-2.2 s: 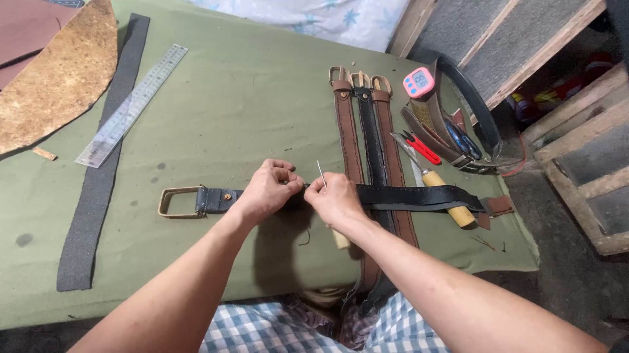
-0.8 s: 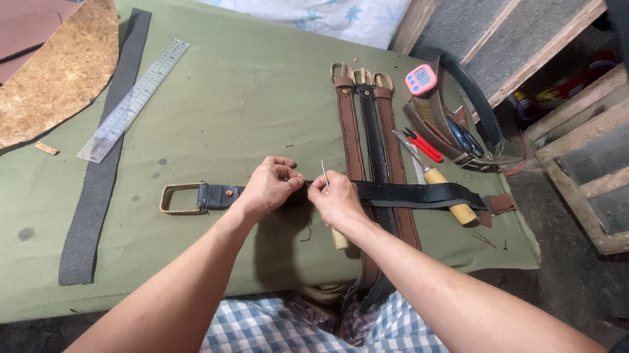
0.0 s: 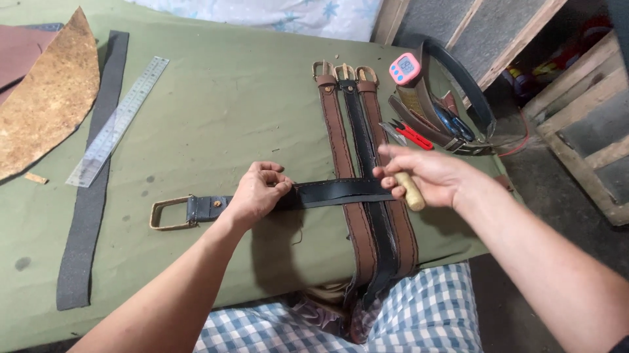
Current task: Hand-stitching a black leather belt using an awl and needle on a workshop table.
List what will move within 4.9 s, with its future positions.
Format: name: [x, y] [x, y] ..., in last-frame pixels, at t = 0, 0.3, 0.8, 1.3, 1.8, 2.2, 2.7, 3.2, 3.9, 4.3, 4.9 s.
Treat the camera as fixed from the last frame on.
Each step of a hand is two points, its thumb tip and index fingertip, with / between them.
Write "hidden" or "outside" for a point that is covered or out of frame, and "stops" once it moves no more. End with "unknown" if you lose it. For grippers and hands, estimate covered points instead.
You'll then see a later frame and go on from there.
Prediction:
black leather belt with brass buckle and brown backing: [324, 193] [323, 194] [317, 192] [309, 195] stops
awl with pale wooden handle: [404, 182] [417, 131] [390, 140] stops
short piece of brown thread: [300, 231] [296, 231] [296, 232] [306, 219] [302, 189] [294, 186] [297, 184] [299, 184] [295, 185] stops
right hand: [389, 172]/[379, 149] [403, 131]/[403, 102] [325, 202]/[331, 207] [306, 207]/[310, 211] [313, 192]/[316, 193] [310, 188]/[304, 176] [308, 175]/[309, 174] [310, 159]/[311, 161] [304, 186]/[301, 185] stops

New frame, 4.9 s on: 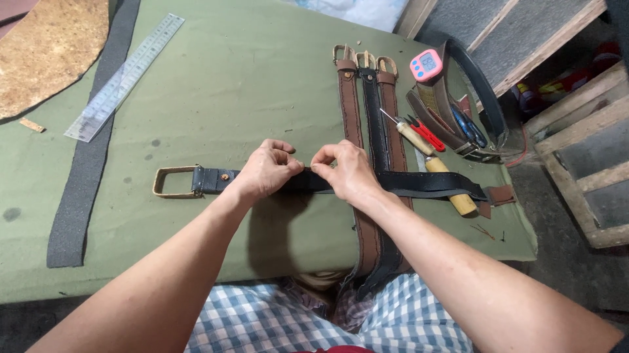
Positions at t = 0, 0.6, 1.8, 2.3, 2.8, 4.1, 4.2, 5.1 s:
short piece of brown thread: [308, 167] [306, 172] [282, 175] [282, 185] [308, 170] [289, 175] [289, 176] [282, 172]
left hand: [302, 168]/[300, 172] [306, 170]/[298, 168] [264, 172]/[261, 169] [237, 174]/[239, 170] [301, 165]/[300, 170] [284, 160]/[278, 162] [279, 164]/[274, 165] [275, 161]/[267, 165]
right hand: [318, 167]/[315, 164] [314, 176]/[310, 171] [328, 180]/[323, 163] [324, 182]/[321, 172] [328, 184]/[325, 178] [328, 182]/[321, 170] [325, 181]/[320, 169] [311, 179]/[314, 174]

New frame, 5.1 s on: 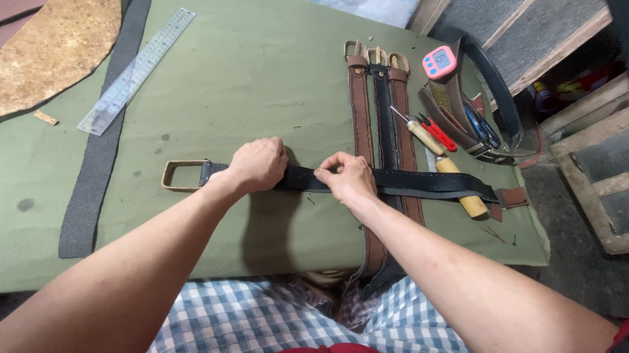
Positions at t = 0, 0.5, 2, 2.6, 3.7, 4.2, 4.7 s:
black leather belt with brass buckle and brown backing: [326, 180] [329, 180] [341, 178] [343, 181] stops
tool with thick yellow wooden handle: [455, 179] [455, 179] [455, 179] [459, 164] [470, 167] stops
short piece of brown thread: [291, 169] [293, 172] hidden hidden [300, 178] hidden hidden
left hand: [284, 157]/[275, 161] [282, 156]/[277, 154] [325, 196]/[308, 157] [318, 195]/[297, 157] [215, 169]/[188, 153] [277, 190]/[277, 161] [298, 197]/[297, 166]
right hand: [320, 176]/[323, 171] [319, 179]/[320, 173] [405, 186]/[426, 166] [456, 195]/[446, 175] [327, 213]/[324, 165] [303, 214]/[304, 183] [336, 202]/[329, 167]

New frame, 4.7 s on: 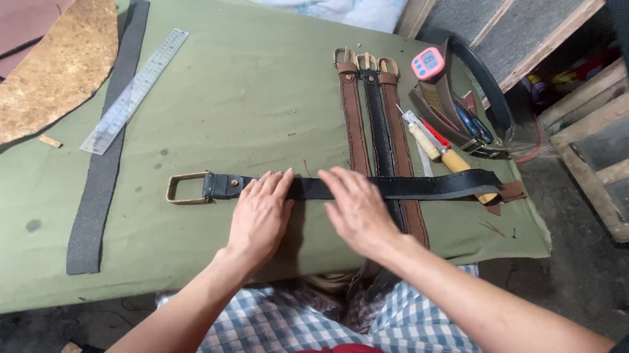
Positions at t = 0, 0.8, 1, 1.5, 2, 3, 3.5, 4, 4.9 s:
left hand: [292, 204]/[290, 174] [288, 193]/[294, 182] [281, 200]/[299, 173] [282, 201]/[298, 181] [290, 200]/[296, 181] [301, 196]/[294, 196] [290, 188]/[283, 188] [271, 172]/[268, 162] [263, 152]/[262, 152]
right hand: [329, 206]/[319, 173] [453, 206]/[441, 181] [452, 204]/[443, 180] [468, 195]/[461, 173] [444, 196]/[440, 169] [332, 193]/[322, 182] stops

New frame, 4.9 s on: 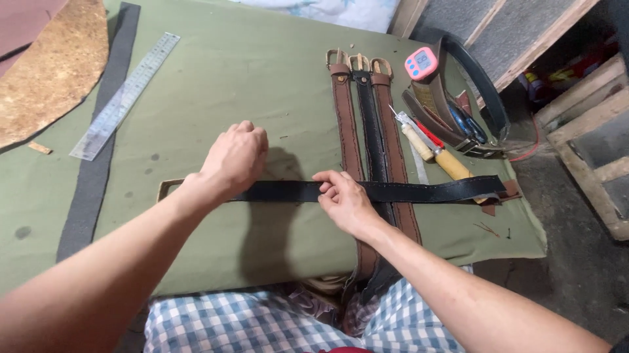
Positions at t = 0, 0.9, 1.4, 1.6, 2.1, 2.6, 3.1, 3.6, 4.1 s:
black leather belt with brass buckle and brown backing: [329, 192] [345, 192] [360, 187] [358, 189] [347, 193] [334, 198] [328, 198] [322, 195] [328, 197]
left hand: [257, 154]/[256, 155] [291, 211]/[280, 207] [296, 206]/[290, 203] [293, 207]/[287, 203] [288, 211]/[280, 209] [282, 213]/[274, 210] [279, 215]/[270, 211] [227, 188]/[223, 180] [220, 184]/[210, 164]
right hand: [324, 199]/[317, 180] [328, 196]/[321, 180] [336, 194]/[326, 181] [336, 196]/[324, 180] [330, 199]/[320, 188] [328, 199]/[320, 186] [325, 198]/[316, 186] [324, 192]/[317, 185] [328, 194]/[314, 188]

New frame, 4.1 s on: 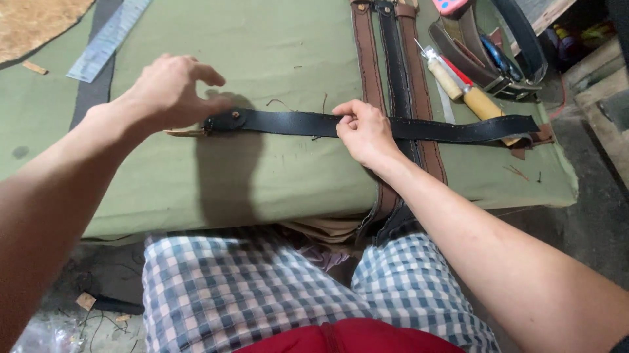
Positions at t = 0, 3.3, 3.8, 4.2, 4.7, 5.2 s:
black leather belt with brass buckle and brown backing: [349, 126] [260, 88] [245, 117] [241, 115] [236, 112] [240, 126]
right hand: [350, 121]/[334, 117] [419, 68]/[403, 64] [434, 110]/[417, 130] [415, 134]/[405, 144] [353, 129]/[354, 106] [378, 135]/[367, 130]

